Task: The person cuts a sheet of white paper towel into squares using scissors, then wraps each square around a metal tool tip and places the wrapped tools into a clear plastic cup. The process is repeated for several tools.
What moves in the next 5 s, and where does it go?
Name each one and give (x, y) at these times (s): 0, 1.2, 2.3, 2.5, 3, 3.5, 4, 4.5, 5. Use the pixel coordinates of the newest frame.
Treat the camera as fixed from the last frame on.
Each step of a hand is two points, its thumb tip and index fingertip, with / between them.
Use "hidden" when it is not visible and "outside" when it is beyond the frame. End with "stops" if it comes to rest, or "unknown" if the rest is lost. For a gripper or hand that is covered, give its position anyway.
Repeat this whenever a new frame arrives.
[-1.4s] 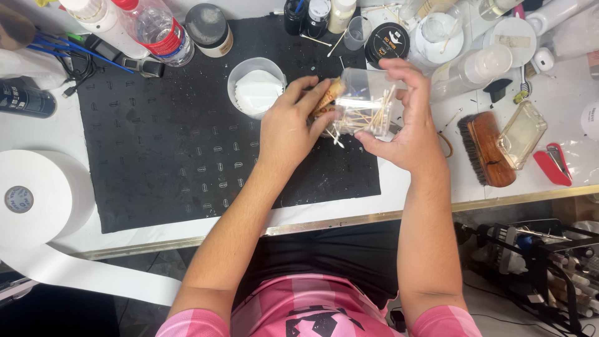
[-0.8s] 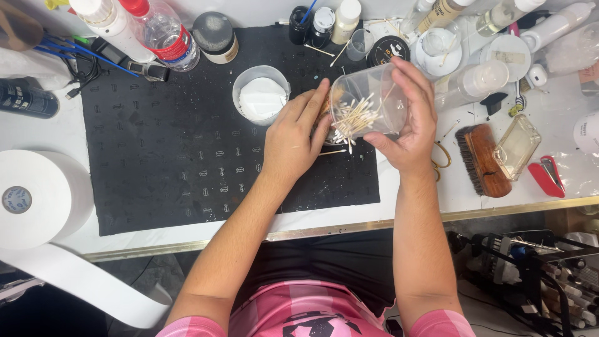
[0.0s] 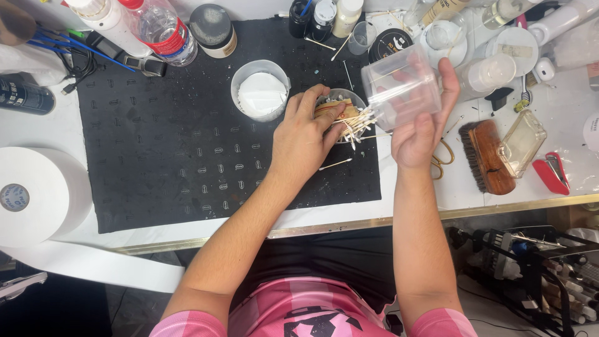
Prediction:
clear plastic cup: (401, 89) (448, 129) (460, 144) (459, 143) (444, 139) (431, 143) (389, 121) (342, 158) (322, 160)
plastic waste cup with brown wrapper: (340, 113) (350, 104) (342, 107) (342, 107) (342, 107) (342, 107) (286, 107) (282, 109) (306, 6)
bunch of cotton swabs: (357, 124) (355, 111) (355, 111) (355, 111) (355, 111) (355, 111) (295, 112) (299, 106) outside
left hand: (343, 130)/(342, 108) (348, 113)/(340, 81) (378, 163)/(379, 153) (375, 164)/(378, 155) (343, 123)/(340, 114) (330, 111)/(324, 89) (299, 142)/(260, 89) (288, 145)/(241, 95) (312, 32)/outside
right hand: (422, 115)/(442, 64) (479, 146)/(441, 112) (481, 164)/(454, 127) (481, 164)/(456, 127) (469, 157)/(446, 121) (456, 160)/(425, 127) (419, 135)/(377, 104) (366, 158)/(320, 139) (349, 159)/(306, 145)

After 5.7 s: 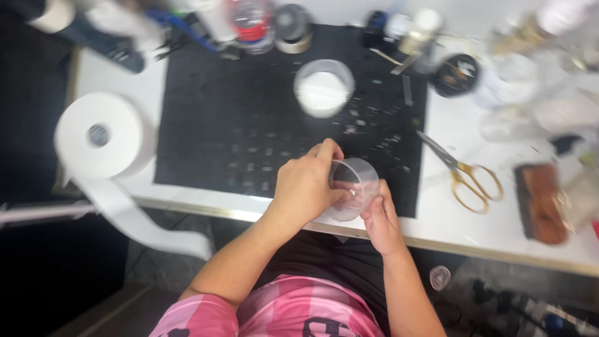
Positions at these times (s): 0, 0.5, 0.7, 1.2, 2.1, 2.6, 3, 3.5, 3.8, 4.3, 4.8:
clear plastic cup: (352, 189) (347, 178) (345, 176) (350, 165) (321, 159) (322, 156) (335, 146) (337, 138) (335, 132) (325, 146) (328, 145)
white paper towel sheet: (126, 22) (126, 22) (126, 22) (243, 55) (305, 151) (318, 149) (332, 141) (340, 135) (337, 125) (328, 141) (330, 144)
plastic cup with white contents: (324, 88) (324, 88) (324, 88) (324, 88) (324, 88) (324, 88) (324, 88) (324, 88) (324, 88) (363, 90) (366, 83)
left hand: (347, 196)/(336, 158) (328, 159)/(328, 132) (278, 55)/(253, 21) (251, 83)/(228, 82) (305, 172)/(297, 161) (310, 164)/(308, 159) (320, 172)/(309, 159) (326, 154)/(321, 145) (326, 154)/(322, 145) (331, 164)/(329, 147) (328, 161)/(324, 129)
right hand: (380, 192)/(359, 188) (327, 204)/(367, 154) (327, 203)/(361, 161) (325, 192)/(365, 154) (318, 172)/(321, 165) (322, 166)/(322, 160) (331, 172)/(333, 164) (330, 171)/(335, 163) (329, 165)/(336, 158) (344, 131)/(397, 73) (365, 124)/(406, 89)

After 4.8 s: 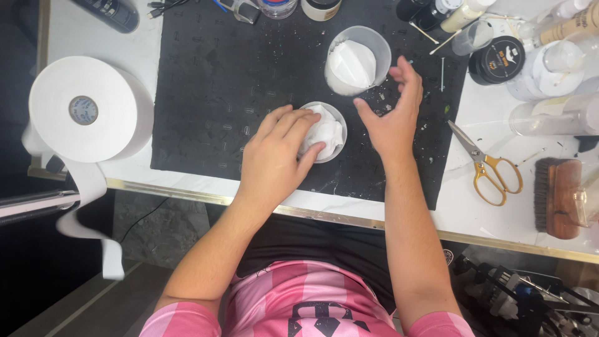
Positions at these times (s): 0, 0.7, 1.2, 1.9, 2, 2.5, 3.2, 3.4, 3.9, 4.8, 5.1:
clear plastic cup: (321, 132) (385, 128) (434, 110) stops
white paper towel sheet: (323, 132) (328, 124) (366, 153) (364, 182) (369, 189) (379, 184) (330, 168) (285, 148) (279, 139) (315, 140) (316, 143)
gold-handled scissors: (485, 162) (485, 162) (485, 162) (485, 162) (485, 162) (483, 159) (343, 246) (293, 205) (312, 156) (312, 214) (315, 207)
left hand: (322, 149)/(315, 115) (304, 116)/(303, 106) (369, 146)/(347, 141) (329, 119)/(307, 119) (338, 130)/(323, 128) (339, 155)/(351, 127) (281, 139)/(282, 120) (228, 144)/(206, 118) (240, 179)/(225, 160) (251, 151)/(247, 166) (266, 169)/(246, 146)
right hand: (359, 106)/(401, 64) (354, 154)/(420, 102) (360, 177)/(401, 140) (427, 192)/(423, 168) (456, 186)/(445, 174) (481, 181)/(495, 166) (342, 274)/(324, 246) (294, 219)/(273, 203) (323, 159)/(296, 155) (316, 218)/(297, 216) (312, 207)/(302, 210)

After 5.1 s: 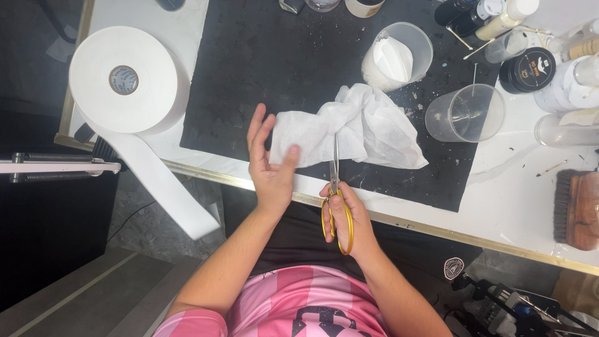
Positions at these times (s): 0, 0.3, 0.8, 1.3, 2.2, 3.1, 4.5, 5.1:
white paper towel sheet: (348, 129) (361, 128) (365, 131) (368, 134) (366, 149) (371, 152) (362, 156) (367, 156)
gold-handled scissors: (336, 195) (338, 193) (339, 193) (341, 193) (359, 189) (365, 190) (369, 185) (362, 180)
left hand: (294, 149)/(278, 124) (310, 145)/(288, 131) (322, 137)/(291, 119) (315, 143)/(290, 125) (320, 157)/(317, 111) (326, 167)/(331, 109) (324, 159)/(324, 115) (319, 168)/(329, 123)
right hand: (334, 192)/(321, 196) (332, 192)/(324, 198) (332, 194)/(326, 197) (332, 195)/(327, 198) (380, 188)/(340, 191) (356, 197)/(354, 201) (370, 188)/(359, 198) (362, 184)/(354, 194)

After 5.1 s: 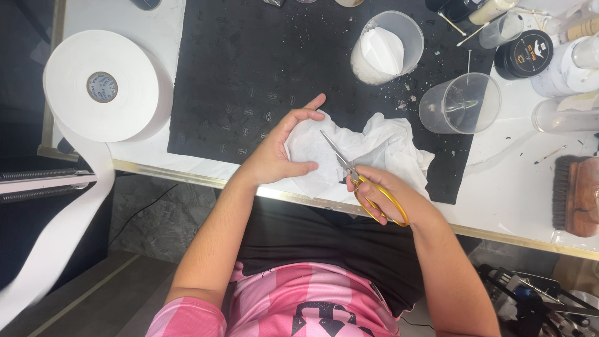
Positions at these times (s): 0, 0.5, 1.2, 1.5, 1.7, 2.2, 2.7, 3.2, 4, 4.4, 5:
clear plastic cup: (460, 104) (460, 104) (460, 104) (460, 104) (460, 104) (460, 104) (460, 104) (460, 104) (502, 115) (477, 139) (506, 133)
white paper towel sheet: (363, 153) (362, 147) (363, 151) (369, 154) (382, 153) (392, 151) (392, 151) (440, 201) outside outside outside
small white paper towel piece: hidden hidden hidden hidden (308, 165) (308, 168) (316, 159) (414, 198) (511, 122) (470, 141) (480, 155)
gold-handled scissors: (359, 178) (355, 179) (352, 175) (352, 176) (353, 173) (356, 176) (406, 223) (541, 221) outside outside outside
left hand: (316, 167)/(322, 121) (307, 139)/(284, 113) (318, 137)/(309, 122) (318, 135)/(318, 136) (322, 142)/(323, 140) (324, 146)/(325, 148) (336, 146)/(329, 112) (423, 200)/(426, 186) (517, 101)/(535, 94) (464, 137)/(495, 100) (497, 140)/(483, 128)
right hand: (360, 182)/(352, 192) (350, 192)/(348, 191) (345, 184)/(342, 187) (348, 185)/(340, 186) (347, 186)/(343, 185) (342, 192)/(346, 188) (392, 250)/(380, 231) (430, 207)/(458, 188) outside (512, 198)/(543, 181) (495, 158)/(530, 137)

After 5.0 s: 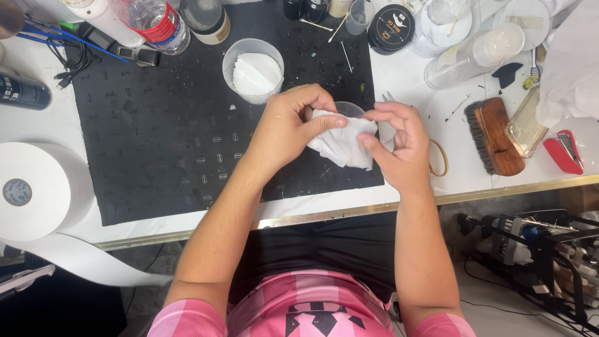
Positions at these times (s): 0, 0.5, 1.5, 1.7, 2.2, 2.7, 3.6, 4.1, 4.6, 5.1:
clear plastic cup: (348, 114) (346, 131) (345, 127) (337, 132) (340, 127) (334, 129) (332, 128) (327, 130) (327, 136) (301, 128)
small white paper towel piece: (343, 139) (349, 132) (347, 136) (343, 134) (341, 123) (332, 132) (333, 132) (331, 134) (331, 138) (301, 129)
left hand: (343, 124)/(329, 118) (327, 115)/(333, 90) (335, 128)/(326, 125) (319, 130)/(317, 122) (313, 137)/(316, 122) (312, 138)/(310, 124) (313, 142)/(315, 122) (305, 141)/(304, 125) (304, 138)/(307, 127) (274, 87)/(209, 30)
right hand: (362, 136)/(379, 107) (359, 118)/(369, 109) (348, 121)/(362, 122) (343, 119)/(364, 108) (335, 142)/(341, 146) (337, 130)/(335, 134) (341, 137)/(337, 140) (345, 134)/(335, 125) (325, 159)/(334, 130) (298, 172)/(329, 98)

